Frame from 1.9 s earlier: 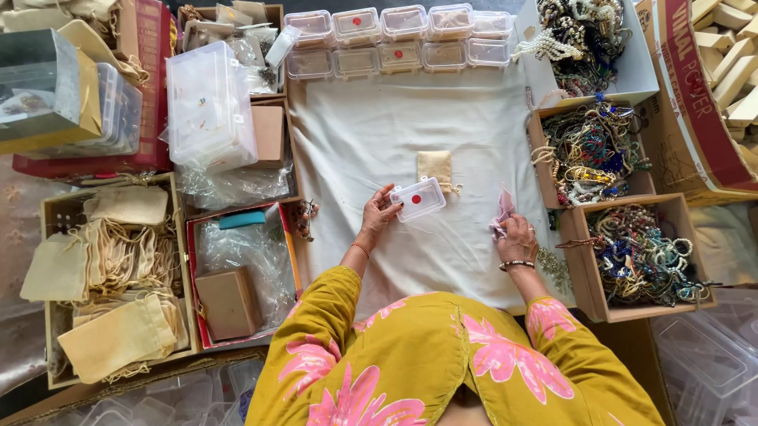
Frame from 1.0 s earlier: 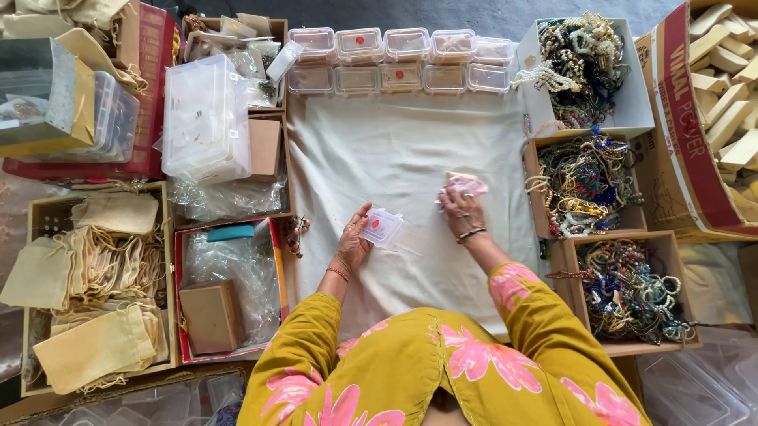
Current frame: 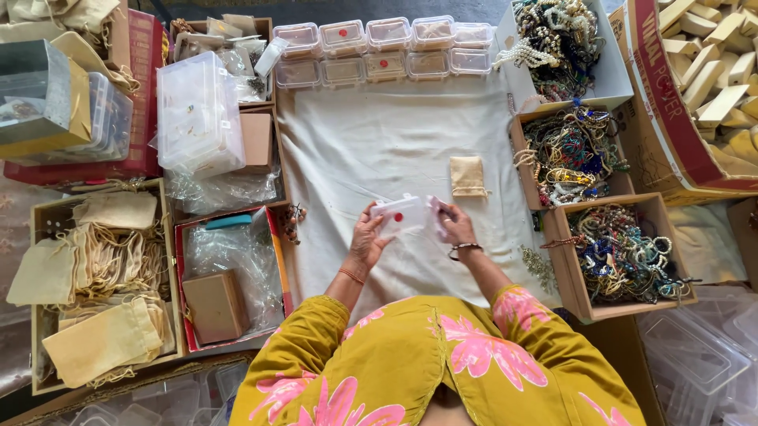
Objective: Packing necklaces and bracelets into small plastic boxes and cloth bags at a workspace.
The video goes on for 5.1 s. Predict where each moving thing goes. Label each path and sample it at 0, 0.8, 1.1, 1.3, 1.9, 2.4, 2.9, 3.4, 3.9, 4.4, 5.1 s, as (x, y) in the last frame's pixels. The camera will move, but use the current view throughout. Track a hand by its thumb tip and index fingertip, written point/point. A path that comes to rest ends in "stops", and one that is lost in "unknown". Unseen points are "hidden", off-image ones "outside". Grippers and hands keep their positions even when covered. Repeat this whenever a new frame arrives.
small clear plastic box with red sticker: (400, 217) (359, 217) (358, 218) (365, 216) (403, 224) (387, 215) (401, 206) (393, 220) (413, 233) (401, 213) (409, 220)
pink wiping cloth: (439, 219) (442, 236) (446, 244) (458, 227) (405, 187) (380, 197) (370, 221) (427, 189) (421, 195) (425, 209) (374, 239)
left hand: (380, 216)/(376, 199) (342, 216)/(352, 194) (342, 217)/(353, 194) (344, 206)/(359, 194) (390, 204)/(416, 202) (377, 194)/(398, 186) (371, 203)/(396, 192) (376, 213)/(389, 197) (397, 218)/(411, 208) (373, 217)/(377, 194) (376, 213)/(404, 207)
right hand: (440, 214)/(438, 207) (438, 233)/(446, 231) (433, 258)/(433, 238) (452, 235)/(448, 227) (402, 193)/(404, 174) (379, 206)/(377, 187) (373, 232)/(367, 219) (422, 187)/(430, 180) (421, 190)/(415, 185) (416, 211)/(413, 203) (373, 247)/(368, 224)

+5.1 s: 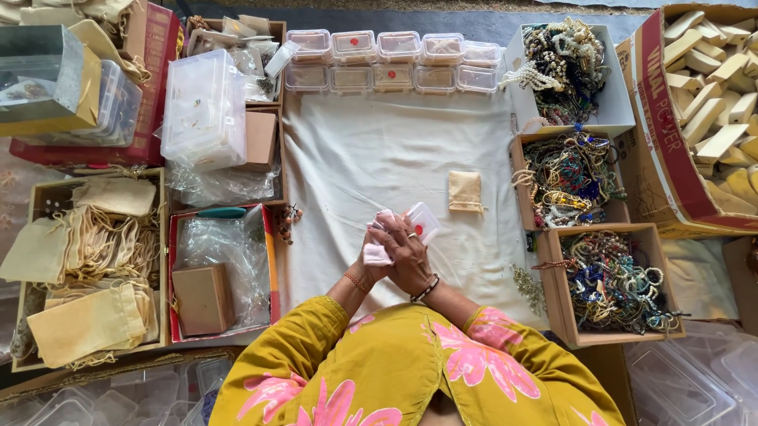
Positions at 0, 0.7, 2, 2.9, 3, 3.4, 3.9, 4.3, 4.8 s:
small clear plastic box with red sticker: (415, 227) (396, 224) (394, 226) (391, 212) (391, 213) (388, 211) (403, 240) (400, 244) (407, 236)
pink wiping cloth: (379, 243) (426, 212) (420, 218) (409, 225) (412, 226) (418, 227) (414, 216) (402, 227) (428, 219)
left hand: (382, 218)/(411, 214) (379, 216)/(394, 204) (391, 224)/(390, 206) (392, 205)/(381, 192) (392, 205)/(379, 194) (376, 201)/(356, 190) (390, 219)/(416, 222) (398, 231)/(414, 224) (393, 223)/(413, 220)
right hand: (378, 251)/(374, 227) (421, 214)/(419, 206) (420, 211)/(410, 203) (414, 215)/(407, 202) (415, 216)/(409, 203) (424, 213)/(415, 212) (416, 223)/(417, 200) (391, 237)/(389, 225) (427, 219)/(428, 211)

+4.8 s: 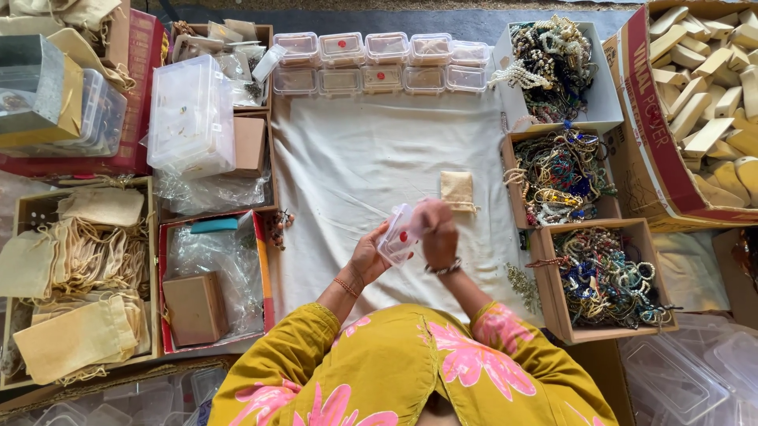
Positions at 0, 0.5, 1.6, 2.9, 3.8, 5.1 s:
pink wiping cloth: (420, 218) (394, 231) (431, 212) (379, 241) (421, 230) (419, 231)
left hand: (386, 223)/(406, 219) (387, 226)/(406, 229) (414, 238)/(401, 212) (375, 216)/(414, 215) (371, 219)/(404, 220) (388, 213)/(384, 202)
right hand: (420, 218)/(421, 209) (392, 236)/(386, 224) (432, 208)/(429, 194) (386, 249)/(376, 219) (413, 219)/(407, 206) (414, 223)/(406, 215)

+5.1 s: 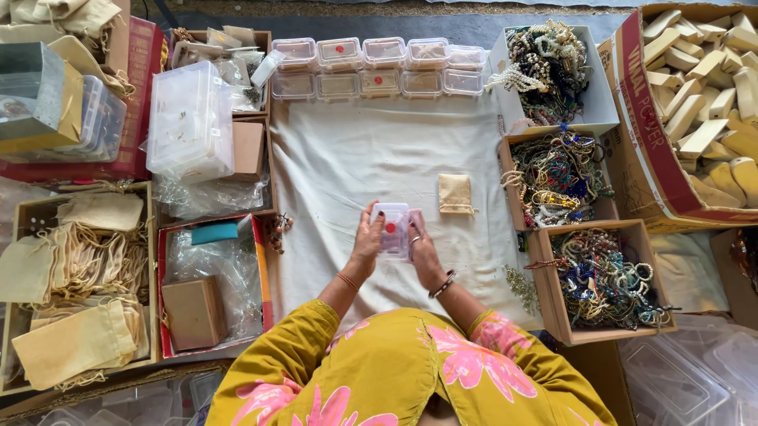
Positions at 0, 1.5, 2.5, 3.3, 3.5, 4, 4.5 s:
small clear plastic box with red sticker: (391, 228) (399, 231) (402, 241) (402, 231) (404, 237) (394, 256) (403, 239)
pink wiping cloth: (415, 232) (377, 248) (420, 236) (428, 229) (423, 217) (395, 238) (423, 244)
left hand: (383, 215)/(380, 204) (378, 229)/(405, 228) (405, 243)/(386, 214) (362, 214)/(371, 225) (374, 222)/(405, 231) (388, 233)/(409, 231) (384, 229)/(394, 216)
right hand: (410, 224)/(401, 217) (376, 256)/(375, 231) (426, 218)/(418, 210) (423, 215)/(419, 207) (416, 216)/(413, 202) (388, 237)/(384, 221) (428, 222)/(414, 223)

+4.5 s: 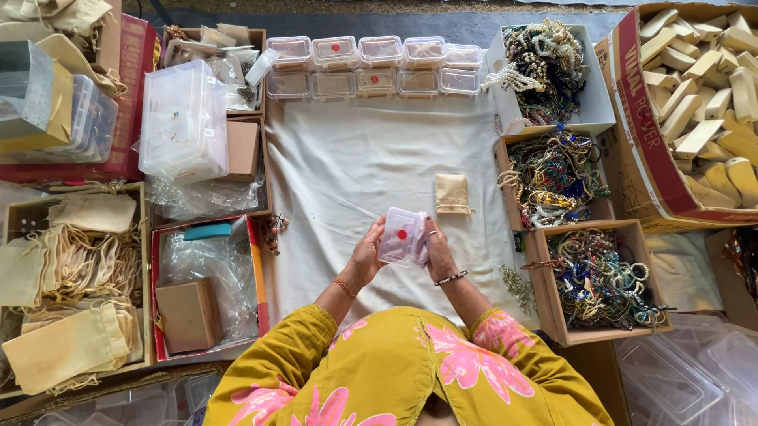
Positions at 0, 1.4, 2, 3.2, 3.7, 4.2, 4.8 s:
small clear plastic box with red sticker: (402, 237) (392, 224) (395, 238) (393, 260) (358, 246) stops
pink wiping cloth: (422, 241) (441, 213) (414, 218) (396, 246) (440, 253) stops
left hand: (383, 227)/(393, 213) (383, 226)/(373, 212) (374, 222)/(404, 230) (396, 252)/(403, 245) (341, 239)/(363, 236) (341, 241)/(360, 235) (345, 244)/(363, 239)
right hand: (427, 219)/(413, 221) (438, 199)/(433, 199) (410, 223)/(410, 204) (386, 251)/(385, 237) (431, 265)/(437, 239) (429, 271)/(435, 240) (432, 280)/(432, 256)

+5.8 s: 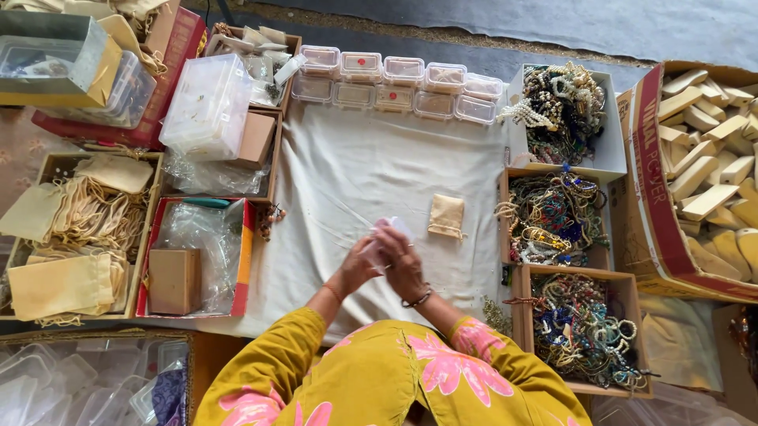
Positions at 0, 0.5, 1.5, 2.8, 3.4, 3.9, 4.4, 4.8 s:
small clear plastic box with red sticker: (388, 240) (388, 255) (385, 234) (387, 240) (400, 254) (397, 240) (388, 238) (385, 247)
pink wiping cloth: (377, 245) (409, 224) (404, 240) (412, 217) (438, 229) (454, 259) stops
left hand: (371, 238)/(390, 243) (373, 248)/(396, 253) (361, 220)/(358, 218) (370, 232)/(393, 234) (383, 241)/(408, 248) (376, 218)/(404, 230) (362, 227)/(375, 220) (374, 236)/(376, 234)
right hand: (385, 246)/(384, 232) (413, 220)/(404, 221) (406, 228)/(400, 228) (422, 215)/(419, 216) (439, 233)/(437, 228) (419, 258)/(423, 221) (405, 252)/(406, 237) (401, 264)/(402, 248)

